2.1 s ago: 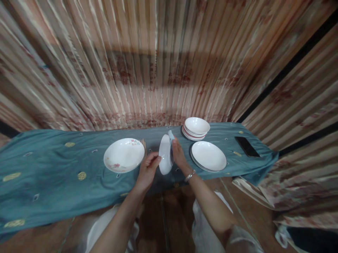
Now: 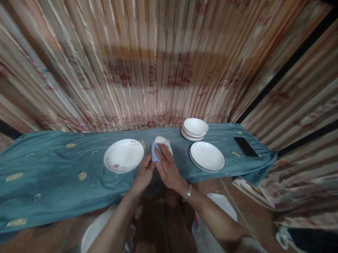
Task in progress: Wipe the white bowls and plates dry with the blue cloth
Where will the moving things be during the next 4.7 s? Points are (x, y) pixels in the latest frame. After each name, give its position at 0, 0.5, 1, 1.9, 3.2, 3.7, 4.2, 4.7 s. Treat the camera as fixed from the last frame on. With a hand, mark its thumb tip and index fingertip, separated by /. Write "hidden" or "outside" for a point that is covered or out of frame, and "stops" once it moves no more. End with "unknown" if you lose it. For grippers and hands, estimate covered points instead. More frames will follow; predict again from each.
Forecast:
blue cloth: (156, 151) (166, 139) (168, 150) (159, 159) (162, 152) (166, 140) (170, 147) (171, 154)
left hand: (159, 159)/(159, 158) (163, 162)/(163, 166) (155, 159)/(155, 162) (158, 157)/(156, 159) unknown
right hand: (157, 163)/(154, 149) (169, 138)/(163, 136) (169, 148)/(165, 148) (159, 171)/(158, 154) (161, 166)/(161, 149) (168, 142)/(164, 134) (171, 144)/(167, 143) (171, 158)/(170, 150)

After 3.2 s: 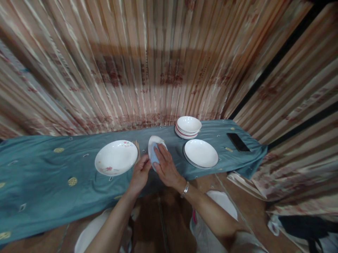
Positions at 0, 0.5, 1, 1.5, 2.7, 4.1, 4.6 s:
blue cloth: (155, 153) (159, 140) (164, 147) (165, 153) (161, 153) (166, 146) (162, 154)
right hand: (154, 166)/(154, 149) (161, 142)/(157, 134) (165, 144)/(161, 143) (165, 158)/(164, 150) (160, 165)/(160, 150) (168, 144)/(163, 145) (162, 164)/(163, 150)

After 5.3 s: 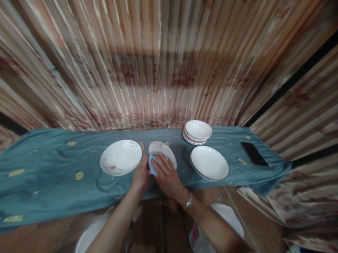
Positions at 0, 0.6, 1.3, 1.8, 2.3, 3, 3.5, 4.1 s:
blue cloth: (153, 164) (168, 168) (168, 152) (170, 160) (160, 161) (171, 154) (174, 165) (164, 169)
left hand: (149, 156)/(152, 157) (154, 160)/(152, 161) (158, 164)/(156, 164) (156, 161)/(155, 162) (157, 165)/(156, 165) (157, 166)/(156, 167) (155, 162)/(154, 164) (158, 161)/(155, 162)
right hand: (156, 174)/(150, 160) (168, 173)/(168, 158) (167, 159)/(169, 146) (170, 169)/(171, 156) (160, 173)/(160, 157) (170, 158)/(173, 148) (172, 168)/(175, 157) (165, 180)/(165, 164)

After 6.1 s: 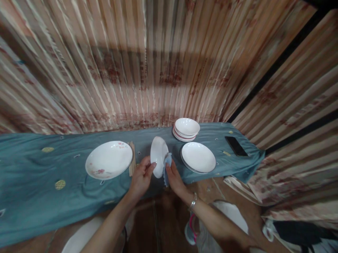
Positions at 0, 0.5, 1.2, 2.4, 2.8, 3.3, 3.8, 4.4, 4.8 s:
white plate with dark rim: (159, 157) (159, 155) (159, 162) (158, 163) (159, 162) (158, 160) (157, 162) (163, 162) (160, 158)
blue cloth: (167, 167) (169, 172) (170, 183) (164, 163) (157, 154) (148, 165) (163, 179) (160, 151) (150, 163)
left hand: (156, 163)/(156, 163) (161, 170)/(165, 170) (151, 171)/(143, 158) (152, 172)/(144, 161) (155, 172)/(146, 160) (153, 172)/(145, 161) (151, 175)/(142, 161) (157, 173)/(147, 157) (153, 171)/(144, 155)
right hand: (167, 163)/(164, 157) (174, 157)/(163, 159) (168, 168)/(161, 172) (166, 167)/(160, 162) (160, 156)/(157, 150) (149, 164)/(143, 162) (163, 179)/(160, 181) (164, 154)/(160, 148) (153, 167)/(147, 166)

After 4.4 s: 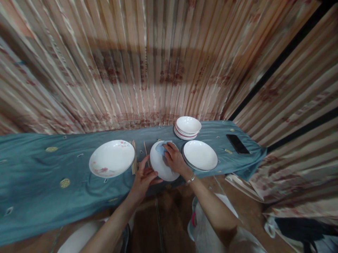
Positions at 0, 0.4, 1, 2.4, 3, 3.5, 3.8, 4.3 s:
white plate with dark rim: (166, 160) (163, 155) (171, 148) (201, 155) stops
blue cloth: (162, 150) (153, 161) (196, 151) (219, 162) (218, 161) (220, 160) (224, 161) (184, 170)
left hand: (159, 171)/(149, 156) (156, 169)/(146, 153) (164, 160)/(152, 146) (193, 163)/(188, 154) (191, 162)/(184, 152) (191, 163)/(183, 152) (192, 163)/(183, 152) (172, 159)/(166, 148)
right hand: (166, 153)/(162, 146) (156, 165)/(150, 164) (194, 149)/(195, 156) (219, 155)/(219, 159) (218, 155)/(218, 159) (220, 153)/(222, 157) (222, 150)/(224, 156) (182, 157)/(182, 163)

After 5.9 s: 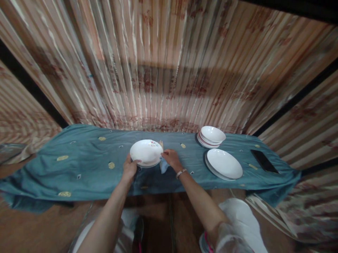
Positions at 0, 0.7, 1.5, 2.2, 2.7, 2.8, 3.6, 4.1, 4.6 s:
blue cloth: (164, 165) (166, 163) (194, 149) (179, 167) (178, 148) (182, 147) (186, 172) (176, 160) (178, 149)
white plate with pink flowers: (146, 153) (150, 150) (183, 158) (185, 157) stops
left hand: (139, 158)/(136, 150) (144, 158)/(134, 148) (174, 161)/(164, 151) (176, 156)/(171, 150) (177, 157)/(172, 152) stops
right hand: (162, 154)/(161, 155) (166, 154)/(164, 156) (198, 148)/(195, 146) (183, 170)/(177, 168) (178, 157)/(175, 145) (180, 157)/(176, 146) (188, 174)/(183, 170) (176, 161)/(171, 153) (179, 149)/(176, 144)

